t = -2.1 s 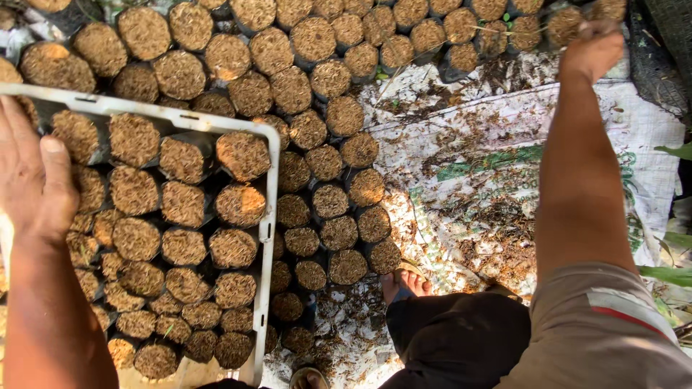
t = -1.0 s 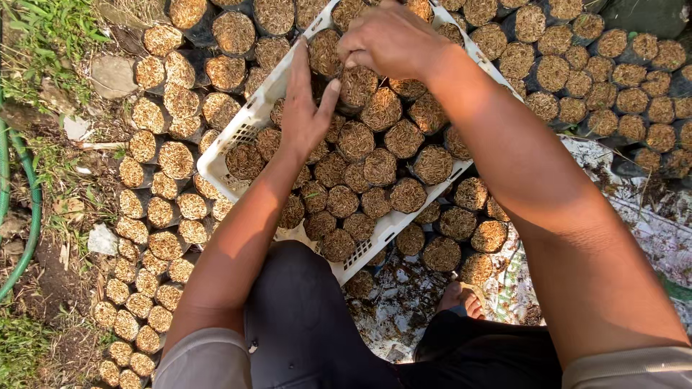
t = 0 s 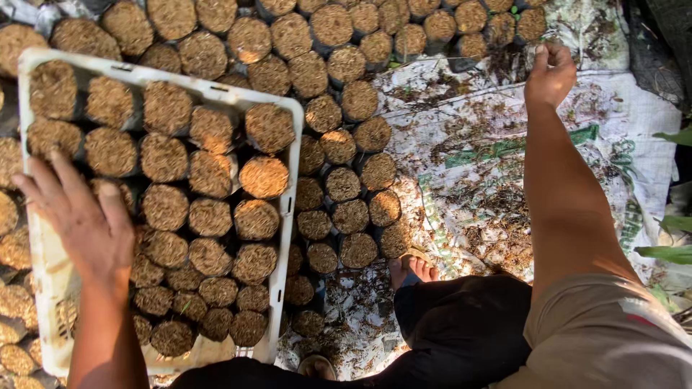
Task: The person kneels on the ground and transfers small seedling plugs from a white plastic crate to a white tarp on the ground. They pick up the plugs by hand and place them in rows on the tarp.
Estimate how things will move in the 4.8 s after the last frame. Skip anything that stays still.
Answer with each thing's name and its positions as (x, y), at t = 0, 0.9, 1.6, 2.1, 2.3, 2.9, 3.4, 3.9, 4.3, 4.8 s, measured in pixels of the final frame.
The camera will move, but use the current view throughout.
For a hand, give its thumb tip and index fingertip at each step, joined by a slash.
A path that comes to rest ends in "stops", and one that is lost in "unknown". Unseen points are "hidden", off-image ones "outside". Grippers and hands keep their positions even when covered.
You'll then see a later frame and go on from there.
pair of black seedling bags: hidden hidden hidden hidden hidden (367, 38) (88, 258) (121, 236) (92, 246) (92, 246)
left hand: (105, 181)/(56, 152) (108, 177)/(58, 144) (104, 182)/(54, 154) (103, 185)/(50, 153) (100, 186)/(47, 157) (41, 213)/outside (48, 289)/(37, 266) (87, 249)/(61, 238) (124, 225)/(78, 205) (137, 222)/(62, 204)
right hand: (542, 44)/(543, 44) (569, 2)/(568, 4) outside/(577, 2) unknown

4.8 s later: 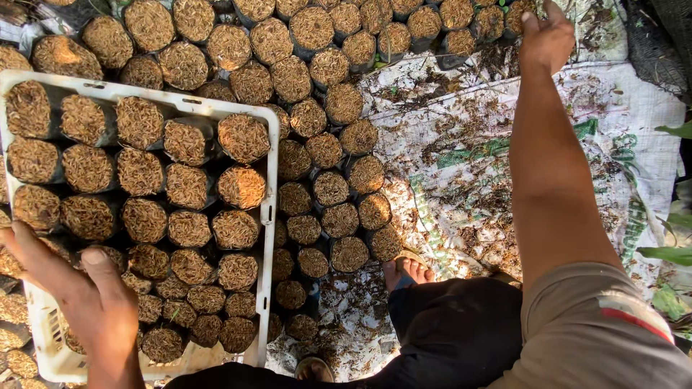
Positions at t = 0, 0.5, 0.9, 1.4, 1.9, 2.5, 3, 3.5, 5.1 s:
pair of black seedling bags: (508, 22) (509, 23) (523, 10) (279, 127) (249, 185) (205, 271) (181, 281) (170, 260) (170, 260)
left hand: (99, 249)/(21, 233) (212, 247)/(153, 209) (121, 291)/(83, 261) (296, 233)/(252, 178) (296, 332)/(290, 301) outside/(71, 378) (171, 313)/(148, 283) (160, 310)/(148, 291) (40, 378)/(47, 360)
right hand: (529, 20)/(542, 8) (507, 32)/(514, 36) (524, 18)/(528, 21) (293, 134)/(298, 137) (261, 192)/(267, 188) (213, 284)/(216, 280) (178, 306)/(178, 310) (399, 52)/(398, 50) (275, 112)/(270, 109)

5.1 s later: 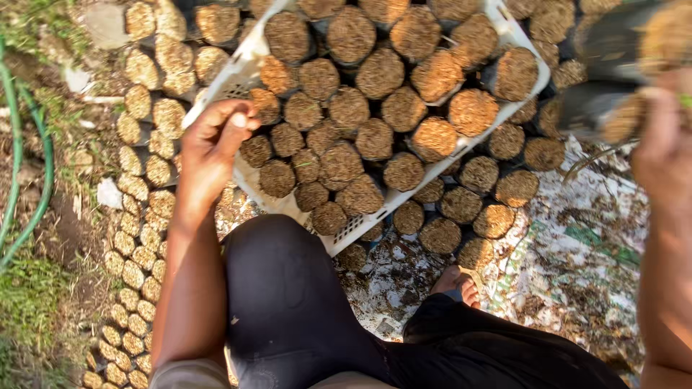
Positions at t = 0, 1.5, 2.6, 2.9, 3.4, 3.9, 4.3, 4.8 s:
pair of black seedling bags: (627, 76) (338, 138) (338, 138) (338, 138) (338, 138) hidden hidden hidden
thin twig: (592, 160) (509, 267) hidden hidden hidden hidden hidden hidden
pair of black seedling bags: hidden outside outside outside (540, 128) (298, 180) (314, 177) (339, 179)
left hand: (243, 112)/(252, 103) (272, 86)/(275, 66) (254, 70)/(268, 79) (248, 68)/(261, 72) (269, 106)/(277, 103) (277, 174)/(281, 143) (310, 186)/(302, 149) (309, 198)/(309, 154)
right hand: (657, 96)/(656, 90) (561, 250)/(554, 246) outside outside (577, 137)/(596, 132) (314, 166)/(327, 175) (338, 192)/(329, 180) (341, 235)/(336, 227)

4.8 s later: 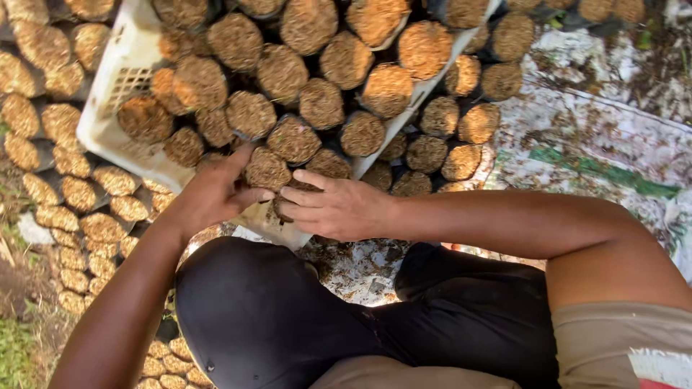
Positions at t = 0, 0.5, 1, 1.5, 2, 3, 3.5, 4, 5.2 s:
pair of black seedling bags: (296, 170) (304, 187) (304, 196) stops
pair of black seedling bags: hidden hidden (645, 16) (633, 12) (411, 14) (239, 114) (224, 133) (224, 133) hidden
pair of black seedling bags: hidden hidden hidden hidden hidden hidden outside outside (180, 113)
left hand: (272, 193)/(261, 144) (283, 194)/(269, 144) (287, 195)/(277, 143) (251, 187)/(244, 142) (156, 168)/(147, 138) (246, 141)/(191, 87) (239, 147)/(183, 95) (234, 142)/(152, 88) (204, 157)/(121, 121)
right hand: (316, 225)/(309, 217) outside/(655, 13) (647, 28)/(648, 29) (600, 31)/(643, 24) (406, 64)/(410, 52) (641, 18)/(644, 18) outside outside (210, 119)/(122, 92)

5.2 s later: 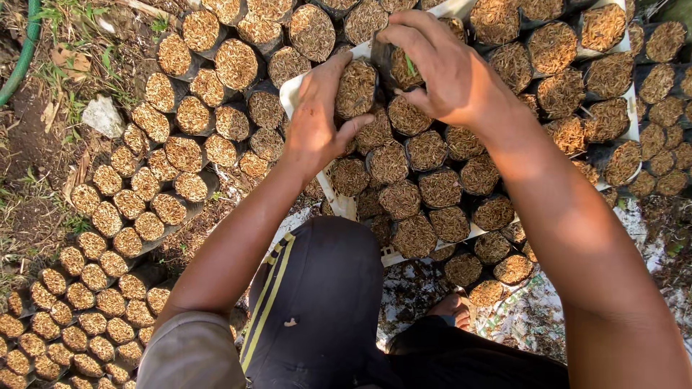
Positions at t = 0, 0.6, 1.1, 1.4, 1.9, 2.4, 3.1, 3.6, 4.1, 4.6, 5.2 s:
pair of black seedling bags: (376, 78) (384, 77) (377, 61) (431, 54) (424, 76) hidden hidden hidden hidden hidden hidden
pair of black seedling bags: hidden hidden hidden hidden hidden hidden outside (650, 125) (256, 131) (260, 90) (260, 90)
left hand: (375, 124)/(348, 57) (385, 119)/(363, 44) (396, 106)/(366, 28) (426, 98)/(402, 16) (451, 92)/(422, 13) (432, 102)/(405, 26) (400, 108)/(367, 41) (374, 119)/(349, 62) (205, 151)/(212, 120) (263, 135)/(232, 108) (299, 132)/(247, 100)
right hand: (407, 99)/(386, 40) (396, 105)/(399, 41) (397, 53)/(396, 34) (468, 40)/(473, 32) outside outside outside (668, 159)/(684, 165) (253, 141)/(257, 137) (463, 176)/(464, 172) (632, 206)/(650, 199)

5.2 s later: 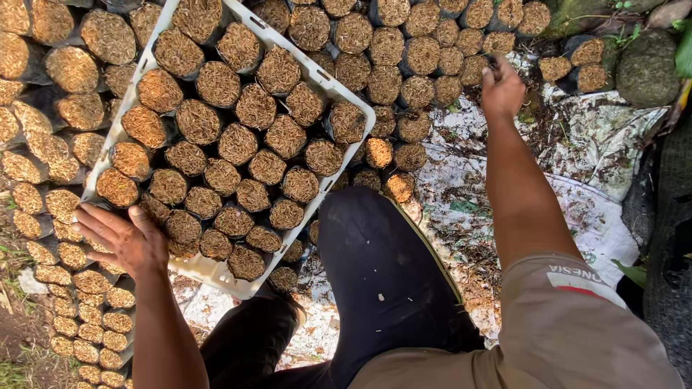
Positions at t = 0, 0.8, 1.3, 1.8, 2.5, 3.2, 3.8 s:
pair of black seedling bags: (486, 59) (378, 80) (143, 250) (146, 251) (120, 234) stops
pair of black seedling bags: hidden hidden hidden hidden (350, 98) (423, 69) (295, 112)
left hand: (136, 205)/(84, 205) (66, 277)/(64, 243) (118, 278)/(121, 254) (134, 261)/(120, 245) (172, 257)/(140, 260) (158, 248)/(137, 248) (138, 262)/(139, 252)
right hand: (487, 75)/(498, 60) (402, 87)/(403, 83) (139, 240)/(145, 241) (145, 255)/(141, 248) (297, 123)/(303, 124) (430, 74)/(432, 73) (315, 130)/(319, 128)

